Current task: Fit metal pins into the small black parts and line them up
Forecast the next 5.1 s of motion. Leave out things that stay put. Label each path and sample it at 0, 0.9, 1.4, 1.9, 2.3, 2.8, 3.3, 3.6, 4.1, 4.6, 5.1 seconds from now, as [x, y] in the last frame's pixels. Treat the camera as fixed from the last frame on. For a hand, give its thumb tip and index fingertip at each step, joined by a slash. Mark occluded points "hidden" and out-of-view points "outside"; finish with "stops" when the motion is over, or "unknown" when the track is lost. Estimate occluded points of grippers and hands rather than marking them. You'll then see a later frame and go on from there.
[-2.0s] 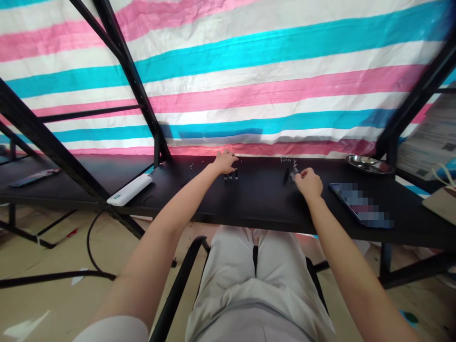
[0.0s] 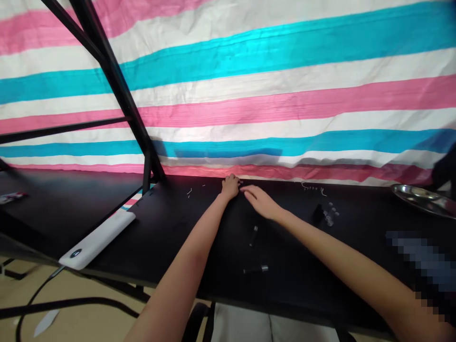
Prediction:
small black tube: [239, 182] [252, 222] [252, 216] [240, 217] [239, 215] [242, 221] [243, 219] [243, 216] [238, 208] [238, 209] [236, 213]
small black tube: [253, 238] hidden hidden hidden [255, 236] [255, 229] [255, 225] [254, 220] [252, 212] [251, 211] [252, 215]
small clear cap: hidden [258, 220] [258, 215] [245, 212] [243, 212] hidden hidden hidden hidden hidden hidden
left hand: [238, 184]/[239, 181] [254, 223]/[253, 222] [258, 219]/[254, 219] [244, 217]/[242, 217] [242, 216]/[241, 215] [249, 222]/[246, 224] [249, 216]/[248, 217] [250, 215]/[249, 216] [241, 212]/[240, 211] [241, 214]/[241, 213] [239, 219]/[236, 202]
right hand: [246, 192]/[238, 189] [254, 273]/[237, 266] [246, 250]/[233, 251] [249, 245]/[241, 230] [256, 239]/[253, 231] [254, 234]/[256, 226] [252, 231]/[257, 230] [249, 224]/[253, 227] [250, 218]/[249, 214] [248, 223]/[250, 217] [257, 232]/[258, 211]

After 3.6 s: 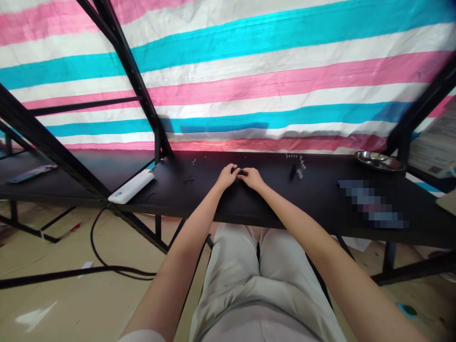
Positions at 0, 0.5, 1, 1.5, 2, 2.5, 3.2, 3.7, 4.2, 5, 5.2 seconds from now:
small black tube: [234, 169] [230, 166] [231, 167] [229, 168] [254, 156] [282, 155] [280, 163] [283, 164] [281, 159] [261, 167] [260, 170]
left hand: [238, 169]/[238, 170] [233, 169]/[232, 168] [233, 171]/[233, 170] [231, 172]/[229, 161] [257, 160]/[258, 152] [281, 156]/[276, 154] [276, 164]/[276, 163] [278, 166]/[280, 163] [276, 161]/[274, 159] [261, 161]/[252, 175] [259, 162]/[255, 175]
right hand: [238, 176]/[241, 178] [239, 173]/[239, 171] [238, 177]/[240, 174] [244, 180]/[246, 168] [255, 153]/[257, 158] [292, 154]/[290, 158] [287, 150]/[282, 169] [297, 147]/[288, 169] [293, 144]/[287, 165] [260, 169]/[269, 175] [262, 174]/[266, 174]

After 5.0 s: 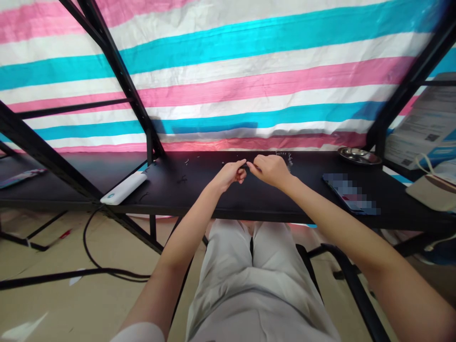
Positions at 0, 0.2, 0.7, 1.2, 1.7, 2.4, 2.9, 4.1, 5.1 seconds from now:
small black tube: [247, 163] [246, 166] [247, 163] [254, 165] [278, 171] [284, 169] stops
small black tube: [232, 166] [232, 166] [232, 166] [232, 166] [232, 166] [232, 166] [232, 166] [246, 161] [253, 173]
small clear cap: hidden hidden [251, 162] [287, 156] [290, 171] stops
left hand: [248, 158]/[240, 171] [246, 159]/[244, 171] [252, 167]/[251, 162] [259, 167]/[256, 167] [281, 176]/[280, 173] [284, 175]/[280, 173] [262, 168]/[260, 161] [247, 163]/[249, 161] [252, 176]/[252, 171]
right hand: [247, 165]/[256, 171] [249, 170]/[254, 170] [251, 169]/[249, 169] [285, 159]/[285, 157] [289, 173]/[291, 175] [288, 175]/[290, 175] [292, 169]/[295, 170] [255, 171]/[254, 165] [257, 170]/[258, 176]

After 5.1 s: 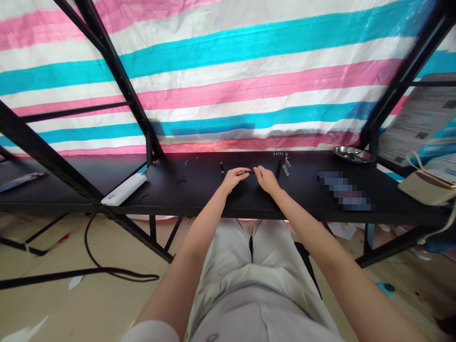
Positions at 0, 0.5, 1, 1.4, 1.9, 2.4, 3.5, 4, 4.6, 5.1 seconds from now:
small black tube: [250, 172] [249, 172] [246, 172] [244, 171] [244, 171] [242, 172] [254, 175] [275, 172] stops
small clear cap: hidden hidden hidden hidden [249, 173] [249, 166] [271, 174] [287, 173] stops
left hand: [250, 175]/[250, 170] [249, 171]/[248, 171] [245, 167]/[246, 175] [242, 164]/[243, 175] [243, 168]/[243, 171] [245, 170]/[243, 170] [258, 179]/[258, 175] [278, 176]/[276, 175] [280, 176]/[275, 175] [245, 163]/[244, 157]
right hand: [254, 169]/[255, 175] [253, 170]/[255, 176] [250, 172]/[253, 177] [250, 172]/[251, 173] [252, 176]/[251, 175] [253, 173]/[251, 172] [271, 176]/[270, 175] [288, 174]/[290, 176] [286, 176]/[289, 177] [291, 167]/[293, 170]

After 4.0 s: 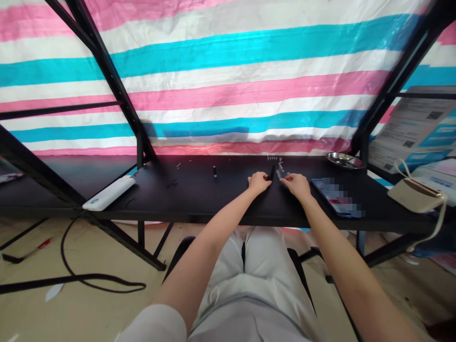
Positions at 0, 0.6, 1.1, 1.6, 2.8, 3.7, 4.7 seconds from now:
small black tube: [214, 170] [214, 170] [213, 169] [212, 169] [237, 178] [236, 179] [241, 178]
small clear cap: [215, 176] [215, 176] hidden hidden hidden [241, 176] [262, 177]
left hand: [271, 182]/[269, 180] [273, 182]/[269, 180] [238, 168]/[238, 161] [217, 174]/[212, 160] [238, 174]/[238, 177] [239, 173]/[237, 178] [247, 178]/[243, 179]
right hand: [281, 180]/[284, 182] [279, 182]/[283, 182] [284, 173]/[287, 176] [247, 172]/[247, 173] [243, 178]/[244, 182] [244, 180]/[243, 178] [262, 178]/[262, 178]

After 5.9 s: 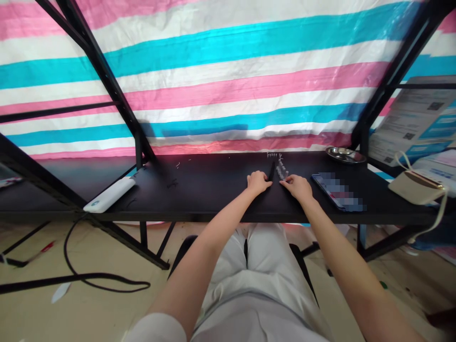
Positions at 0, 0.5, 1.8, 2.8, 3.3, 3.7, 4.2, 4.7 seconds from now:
small black tube: [270, 178] [270, 178] [221, 170] [231, 176] [223, 169] [209, 170] stops
small clear cap: [281, 181] [282, 182] [239, 168] [238, 176] hidden hidden hidden [210, 174]
left hand: [272, 183]/[267, 182] [269, 182]/[271, 172] [224, 170]/[225, 169] [235, 176]/[233, 174] [227, 172]/[225, 174] [213, 173]/[210, 174] [215, 172]/[204, 161] [263, 181]/[270, 167]
right hand: [281, 182]/[285, 182] [281, 182]/[285, 182] [240, 176]/[241, 176] [239, 179]/[241, 179] [236, 181]/[236, 178] [238, 180]/[237, 178] [245, 171]/[244, 171] [297, 167]/[295, 162]

